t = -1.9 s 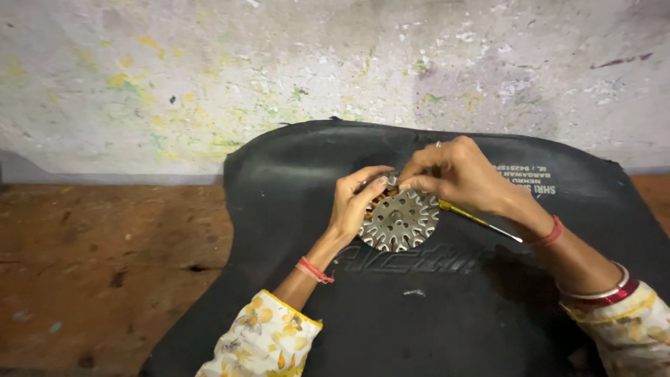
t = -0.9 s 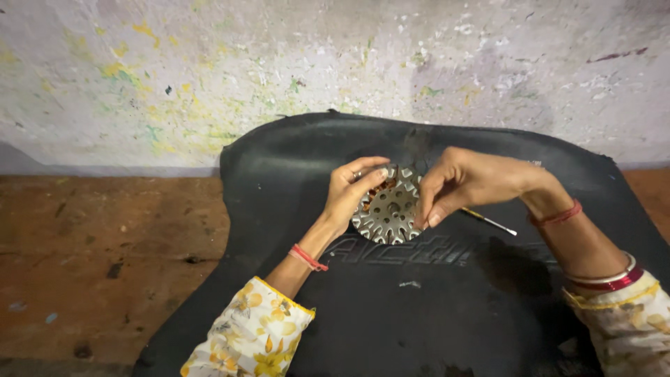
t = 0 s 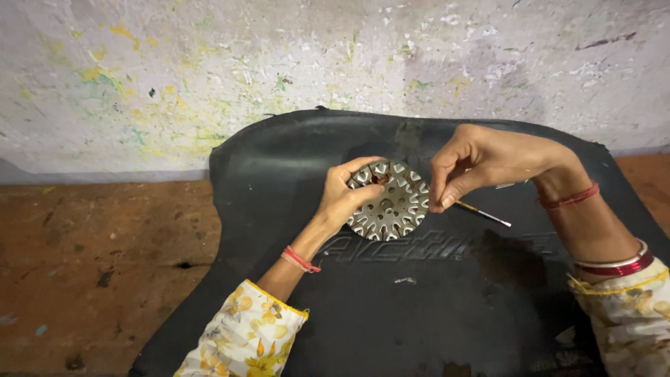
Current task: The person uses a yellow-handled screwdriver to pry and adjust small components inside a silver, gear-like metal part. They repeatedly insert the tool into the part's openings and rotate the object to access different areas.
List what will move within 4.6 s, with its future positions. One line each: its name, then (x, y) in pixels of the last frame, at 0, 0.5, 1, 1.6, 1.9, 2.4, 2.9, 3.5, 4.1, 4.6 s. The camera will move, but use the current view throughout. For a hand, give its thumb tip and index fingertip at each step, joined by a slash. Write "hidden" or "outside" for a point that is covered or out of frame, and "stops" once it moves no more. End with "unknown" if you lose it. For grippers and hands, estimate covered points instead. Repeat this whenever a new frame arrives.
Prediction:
left hand: (379, 190)/(385, 165) (390, 193)/(387, 179) (388, 199)/(388, 187) (333, 171)/(332, 155) (338, 167)/(338, 153) (389, 207)/(394, 196) (389, 207)/(395, 193) (389, 204)/(395, 191) (375, 179)/(360, 145) (358, 161)/(381, 166)
right hand: (443, 209)/(433, 205) (429, 225)/(422, 221) (439, 220)/(429, 218) (440, 178)/(436, 177) (447, 182)/(440, 181) (440, 173)/(436, 172) (407, 147)/(407, 150) (403, 154)/(402, 156) (391, 162)/(389, 162) (390, 154)/(390, 153)

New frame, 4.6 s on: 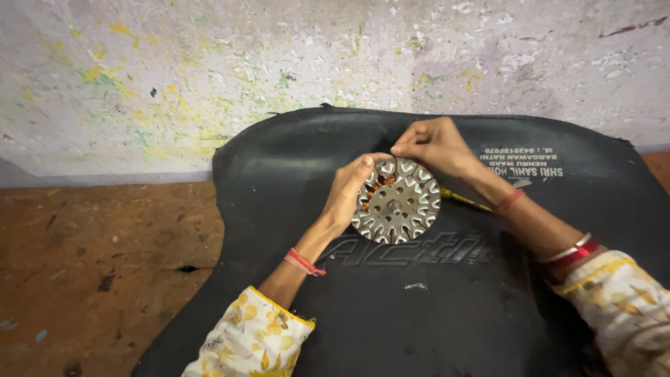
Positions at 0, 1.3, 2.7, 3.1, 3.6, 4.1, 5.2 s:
left hand: (366, 158)/(390, 163) (384, 174)/(387, 161) (404, 203)/(411, 185) (404, 202)/(409, 186) (405, 202)/(407, 185) (364, 155)/(386, 146) (376, 166)/(382, 153)
right hand: (399, 150)/(399, 150) (409, 200)/(402, 197) (430, 145)/(426, 153) (421, 144)/(417, 150) (407, 156)/(402, 159) (392, 159)/(391, 161) (401, 151)/(401, 152)

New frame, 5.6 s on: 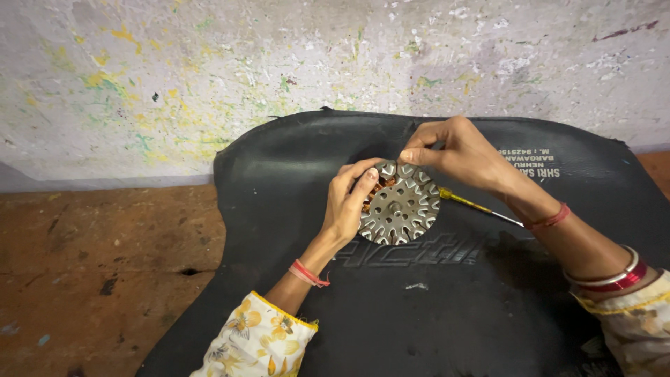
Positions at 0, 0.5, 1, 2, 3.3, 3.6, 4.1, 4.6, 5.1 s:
thin copper wire: hidden hidden hidden (483, 252) (478, 208) (472, 199) (477, 218) (487, 231) (486, 227)
left hand: (373, 173)/(380, 163) (384, 188)/(375, 158) (401, 213)/(408, 198) (404, 210)/(405, 181) (371, 170)/(382, 154) (359, 163)/(383, 161) (378, 183)/(384, 165) (390, 183)/(379, 155) (395, 210)/(404, 194)
right hand: (403, 159)/(403, 161) (423, 223)/(413, 220) (439, 208)/(435, 211) (411, 162)/(406, 164) (407, 149)/(408, 151) (401, 156)/(401, 155) (416, 205)/(403, 199) (426, 214)/(411, 208) (446, 197)/(434, 200)

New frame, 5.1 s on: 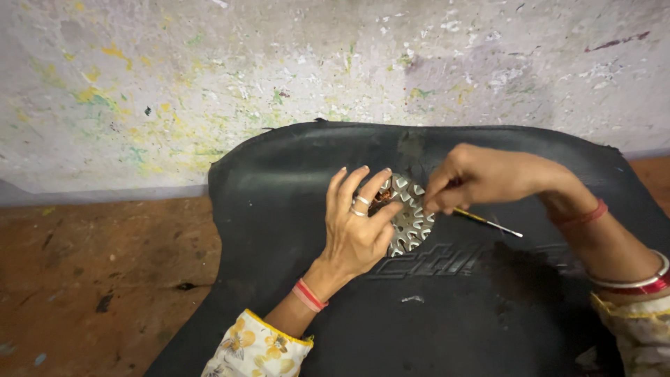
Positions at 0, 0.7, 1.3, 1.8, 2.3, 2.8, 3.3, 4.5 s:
thin copper wire: (481, 237) (480, 232) hidden hidden (498, 307) (454, 221) (466, 245) hidden
left hand: (388, 221)/(397, 205) (397, 219)/(402, 204) (397, 217)/(397, 189) (346, 169)/(381, 163) (352, 170)/(384, 169) (366, 183)/(379, 171) (370, 195)/(366, 168) (404, 222)/(405, 199)
right hand: (440, 207)/(428, 210) (415, 158)/(411, 168) (402, 172)/(396, 179) (397, 182)/(392, 182) (398, 164)/(395, 174) (399, 170)/(398, 165) (413, 219)/(401, 211) (413, 168)/(408, 172)

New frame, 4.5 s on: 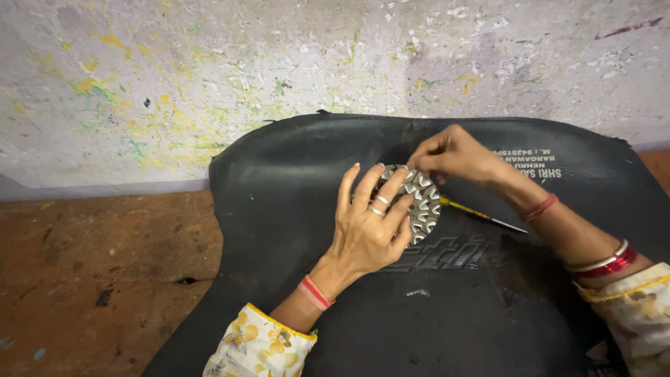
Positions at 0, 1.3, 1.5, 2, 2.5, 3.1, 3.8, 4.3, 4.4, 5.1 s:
thin copper wire: hidden (458, 220) (457, 226) (473, 228) (490, 231) (480, 253) (487, 270) (485, 258) (485, 258) (490, 272)
left hand: (408, 217)/(409, 194) (371, 179)/(378, 159) (366, 174)/(383, 165) (359, 182)/(359, 165) (401, 215)/(410, 197) (406, 215)/(409, 192) (407, 214)/(408, 191) (408, 213)/(407, 194) (408, 213)/(408, 193) (338, 156)/(385, 155)
right hand: (416, 163)/(412, 167) (403, 156)/(403, 156) (400, 165)/(400, 165) (408, 210)/(401, 201) (430, 186)/(420, 183) (421, 163)/(417, 167) (416, 161)/(412, 166) (416, 149)/(413, 153) (415, 151)/(412, 155) (400, 177)/(394, 179)

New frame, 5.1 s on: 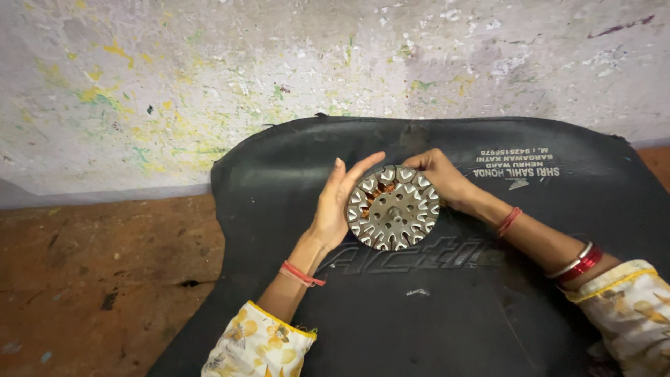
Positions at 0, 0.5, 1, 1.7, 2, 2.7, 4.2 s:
thin copper wire: (490, 272) (494, 283) (452, 225) (487, 232) (470, 225) (474, 248) (504, 320)
left hand: (337, 160)/(383, 158) (359, 168)/(389, 167) (368, 177)/(383, 164) (400, 214)/(399, 195) (398, 210)/(403, 192) (405, 213)/(408, 190) (356, 150)/(373, 152)
right hand: (399, 179)/(393, 181) (404, 154)/(400, 164) (397, 163)/(401, 161) (423, 200)/(412, 200) (427, 165)/(424, 164) (419, 166)/(417, 167) (402, 180)/(395, 185)

